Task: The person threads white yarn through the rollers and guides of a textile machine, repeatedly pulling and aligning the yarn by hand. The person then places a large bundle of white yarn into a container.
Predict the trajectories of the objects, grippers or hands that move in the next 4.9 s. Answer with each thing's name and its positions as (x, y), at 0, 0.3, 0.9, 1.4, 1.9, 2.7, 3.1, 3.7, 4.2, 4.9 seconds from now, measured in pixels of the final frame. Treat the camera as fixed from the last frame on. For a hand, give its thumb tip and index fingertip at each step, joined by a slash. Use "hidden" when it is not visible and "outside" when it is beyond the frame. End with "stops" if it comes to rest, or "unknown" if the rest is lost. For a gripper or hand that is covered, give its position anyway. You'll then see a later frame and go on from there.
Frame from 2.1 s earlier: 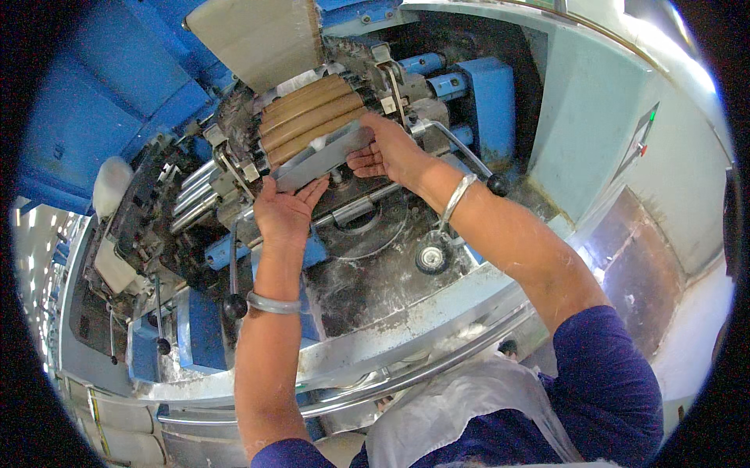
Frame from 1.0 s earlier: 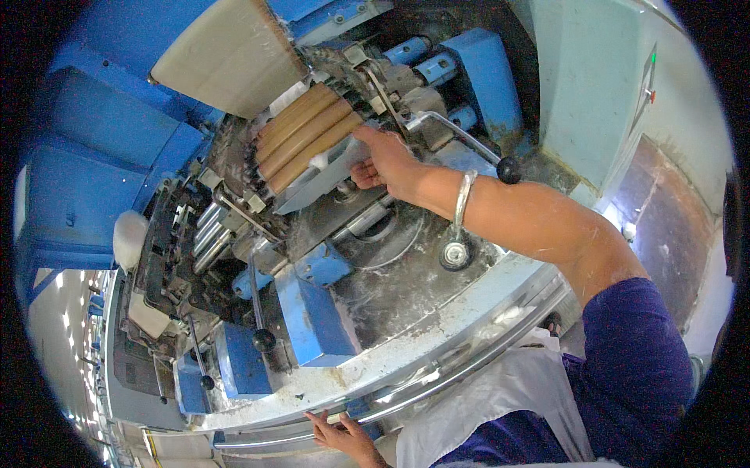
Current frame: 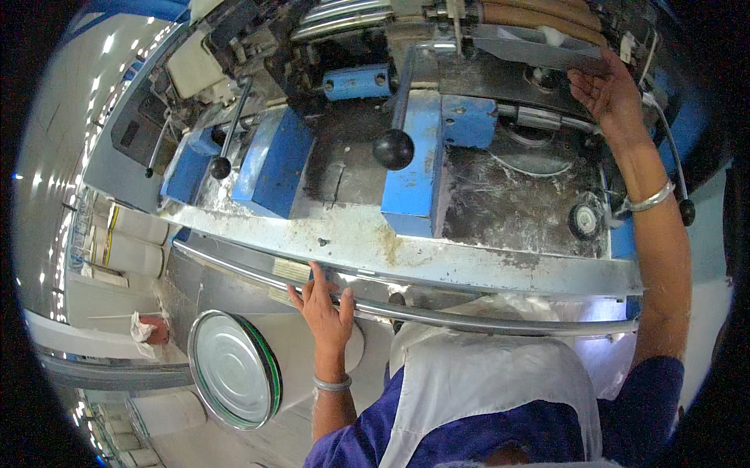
grey metal guide plate: (541, 51) (538, 55) (526, 58) (529, 55) (524, 134) (519, 231) (511, 229) (500, 227) stops
white yarn strand: (551, 35) (551, 35) (551, 35) (551, 35) (551, 35) (639, 153) (605, 150) (594, 127) (549, 83) (507, 57)
wad of white yarn: hidden hidden hidden hidden hidden (456, 375) (532, 387) (537, 357) (555, 316) (512, 267)
left hand: (350, 291)/(312, 265) (345, 292)/(311, 264) (337, 292)/(309, 264) (337, 290)/(308, 264) (347, 293)/(333, 269) (372, 443)/(387, 423) outside (545, 246)/(497, 80) (555, 83)/(577, 117) (479, 53)/(501, 69)
right hand: (602, 52)/(583, 52) (601, 54)/(579, 57) (586, 53)/(563, 61) (586, 50)/(568, 58) (603, 96)/(572, 109) (567, 196)/(545, 200) (593, 133)/(531, 125) (531, 313)/(515, 274) (522, 310)/(547, 269) (521, 294)/(521, 268)

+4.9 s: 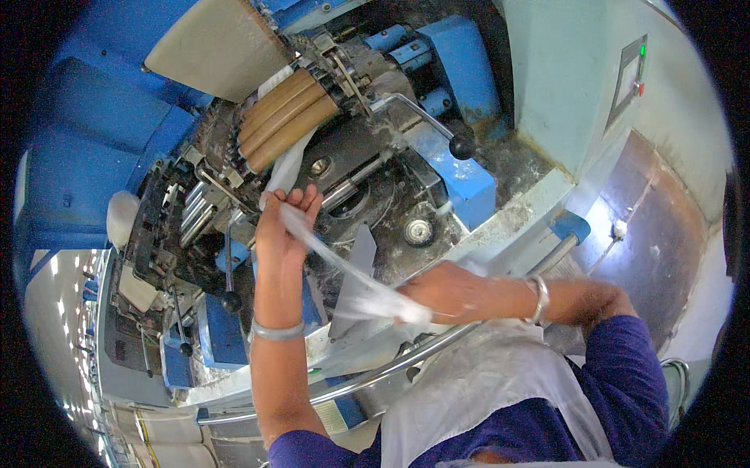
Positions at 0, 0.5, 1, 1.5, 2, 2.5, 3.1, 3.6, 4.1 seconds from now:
white yarn strand: (285, 178) (306, 178) (306, 178) (306, 178) (306, 178) (306, 178) (315, 162) (289, 172) (289, 170)
wad of white yarn: (387, 307) (519, 309) (501, 302) (519, 308) (510, 315) stops
steel roller on a shaft: (337, 195) (337, 195) (337, 195) (337, 195) (337, 195) (344, 206) (352, 218) stops
hinged metal latch bracket: (422, 175) (422, 175) (422, 175) (425, 177) (408, 146) (391, 117) (397, 121) stops
left hand: (266, 192)/(284, 192) (365, 253)/(361, 230) (431, 247)/(423, 229) (419, 171)/(418, 213) (387, 128)/(410, 174) (400, 137)/(404, 160) (336, 168)/(291, 135) (284, 187)/(269, 161) (284, 185)/(270, 157)
right hand: (407, 320)/(400, 301) (514, 340)/(502, 329) (480, 325)/(475, 320) (502, 340)/(489, 331) (519, 323)/(513, 318) (364, 217)/(374, 193) (390, 252)/(388, 212) (335, 179)/(333, 170) (326, 180)/(332, 169)

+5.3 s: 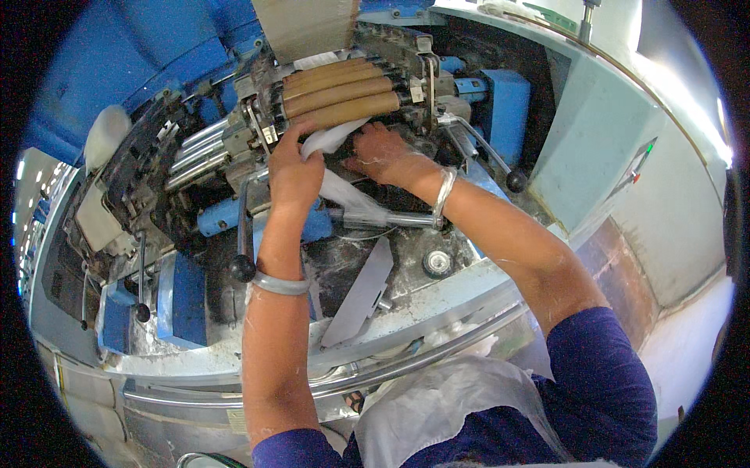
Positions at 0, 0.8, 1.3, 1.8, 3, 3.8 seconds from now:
white yarn strand: (319, 146) (319, 143) (323, 146) (334, 152) (371, 130) (319, 132)
left hand: (317, 151)/(312, 123) (315, 153)/(309, 125) (321, 156)/(314, 128) (332, 169)/(321, 136) (258, 109)/(306, 70) (296, 117)/(294, 118)
right hand: (347, 169)/(365, 150) (350, 167)/(352, 136) (350, 160)/(354, 143) (365, 192)/(374, 168) (266, 119)/(286, 68) (340, 44)/(337, 34)

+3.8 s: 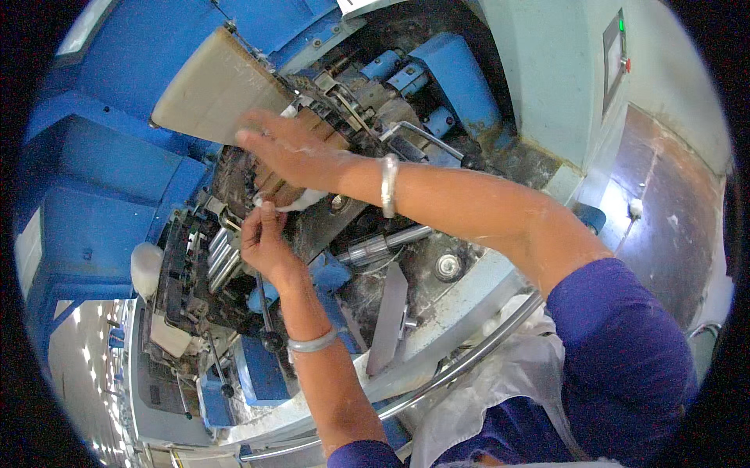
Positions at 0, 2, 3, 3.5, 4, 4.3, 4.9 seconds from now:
grey metal guide plate: (389, 318) (390, 310) (359, 291) (324, 229) (320, 188) (315, 179) (315, 170)
white yarn strand: (293, 202) (322, 208) (323, 202) (312, 196) (344, 222) (351, 219) (307, 160)
left hand: (265, 205)/(266, 205) (394, 349)/(370, 349) (308, 296)/(299, 299) (281, 231)/(277, 238) (270, 204)/(268, 211) (269, 201)/(269, 210) (275, 199)/(290, 191)
right hand: (248, 144)/(249, 127) (310, 201)/(317, 201) (316, 199)/(319, 179) (309, 208)/(325, 202) (334, 215)/(339, 210) (340, 213)/(349, 207) (338, 185)/(333, 179)

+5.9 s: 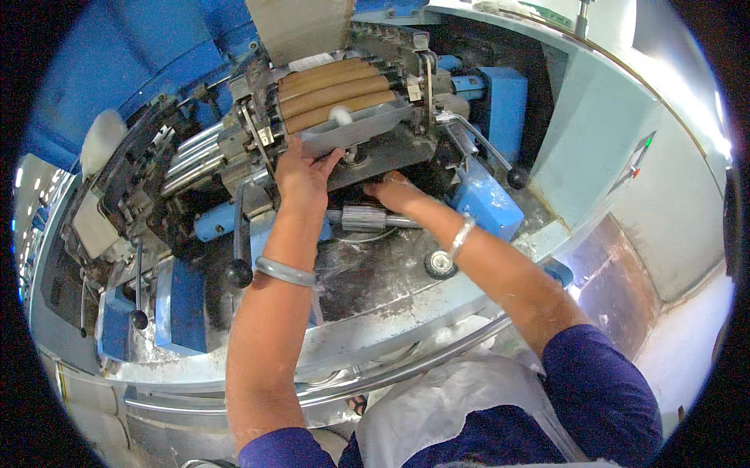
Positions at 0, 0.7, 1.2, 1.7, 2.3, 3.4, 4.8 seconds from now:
grey metal guide plate: (352, 130) (352, 137) (350, 143) (347, 145) (346, 145) (341, 140) (338, 138)
white yarn strand: (340, 116) (344, 128) (344, 132) (341, 134) (339, 133) hidden hidden
left hand: (289, 136)/(303, 128) (294, 142)/(307, 137) (293, 144)/(307, 139) (289, 145)/(306, 143) (287, 145)/(304, 143) (287, 146)/(297, 151) (290, 143)/(300, 139)
right hand: (362, 190)/(369, 188) (362, 181)/(360, 184) (360, 175)/(359, 167) (357, 185)/(355, 171) (354, 201)/(368, 196) (364, 138)/(369, 138) (378, 120)/(376, 122)

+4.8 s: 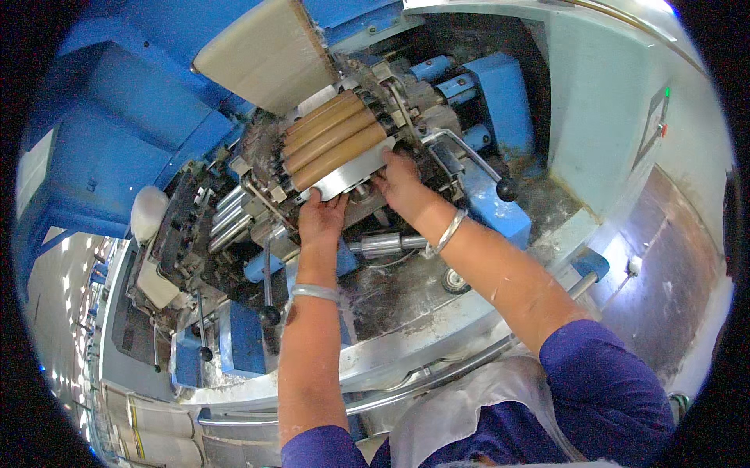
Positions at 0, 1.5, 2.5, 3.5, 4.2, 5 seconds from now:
steel roller on a shaft: (382, 245) (382, 245) (382, 245) (382, 245) (421, 241) (412, 214)
hinged metal latch bracket: (446, 158) (446, 158) (446, 158) (446, 158) (437, 146) (447, 180)
left hand: (309, 187)/(318, 179) (318, 184)/(324, 177) (318, 181)/(321, 176) (316, 181)/(320, 178) (432, 242)/(434, 219) (415, 216)/(421, 183)
right hand: (381, 147)/(382, 147) (404, 182)/(396, 172) (390, 196)/(394, 177) (382, 207)/(389, 178) (450, 177)/(446, 164) (446, 171)/(442, 158)

